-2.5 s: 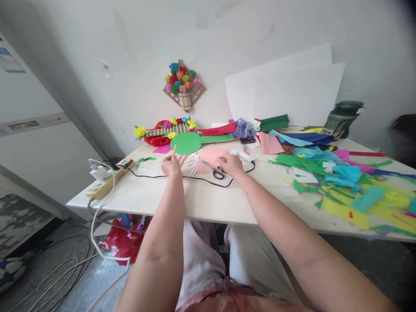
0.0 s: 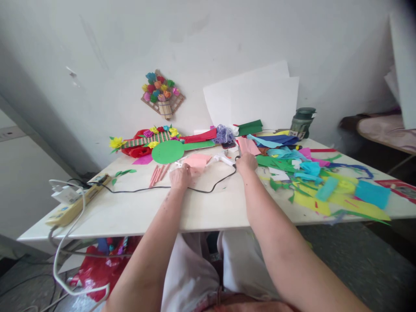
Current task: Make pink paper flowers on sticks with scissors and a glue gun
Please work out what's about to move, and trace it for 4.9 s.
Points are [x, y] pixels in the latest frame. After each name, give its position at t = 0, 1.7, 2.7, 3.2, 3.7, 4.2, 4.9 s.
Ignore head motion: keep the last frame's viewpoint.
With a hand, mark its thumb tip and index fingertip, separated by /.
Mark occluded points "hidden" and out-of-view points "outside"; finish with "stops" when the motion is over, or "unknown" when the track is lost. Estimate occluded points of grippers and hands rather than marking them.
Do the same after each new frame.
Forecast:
pink crepe paper sheet: [197, 163] [196, 170] [196, 170] [193, 169] [199, 172] [198, 174] [196, 171]
left hand: [188, 170]/[188, 168] [191, 166]/[183, 158] [189, 171]/[190, 161] [183, 167]/[186, 157] unknown
right hand: [239, 160]/[240, 157] [192, 176]/[191, 176] [206, 166]/[204, 156] [206, 169]/[202, 162] [202, 166]/[201, 158] [202, 163]/[203, 164] [204, 160]/[206, 163]

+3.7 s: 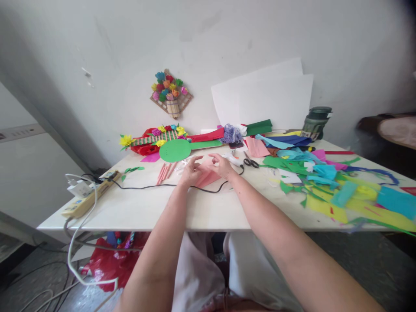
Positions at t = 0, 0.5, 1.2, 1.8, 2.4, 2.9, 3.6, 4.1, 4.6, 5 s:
thin white stick: hidden hidden hidden [175, 166] [181, 155] [182, 163] [200, 163] stops
right hand: [209, 165]/[208, 157] [209, 162]/[210, 163] [211, 159]/[213, 163] [213, 156]/[216, 160] [212, 158]/[215, 161] [211, 161]/[219, 165] [209, 160]/[211, 165] [211, 157]/[211, 161] stops

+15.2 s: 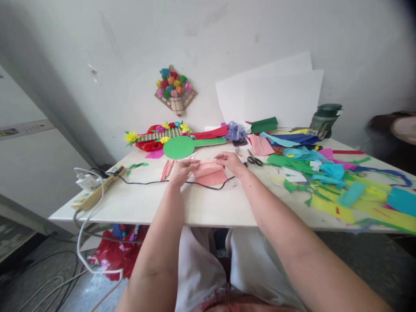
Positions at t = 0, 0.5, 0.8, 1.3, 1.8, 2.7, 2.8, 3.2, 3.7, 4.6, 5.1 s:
left hand: [200, 165]/[200, 162] [202, 167]/[201, 162] [203, 167]/[203, 164] [204, 166]/[200, 171] [203, 163]/[199, 169] [201, 164]/[198, 168] [202, 164]/[198, 168] [202, 164]/[199, 167] stops

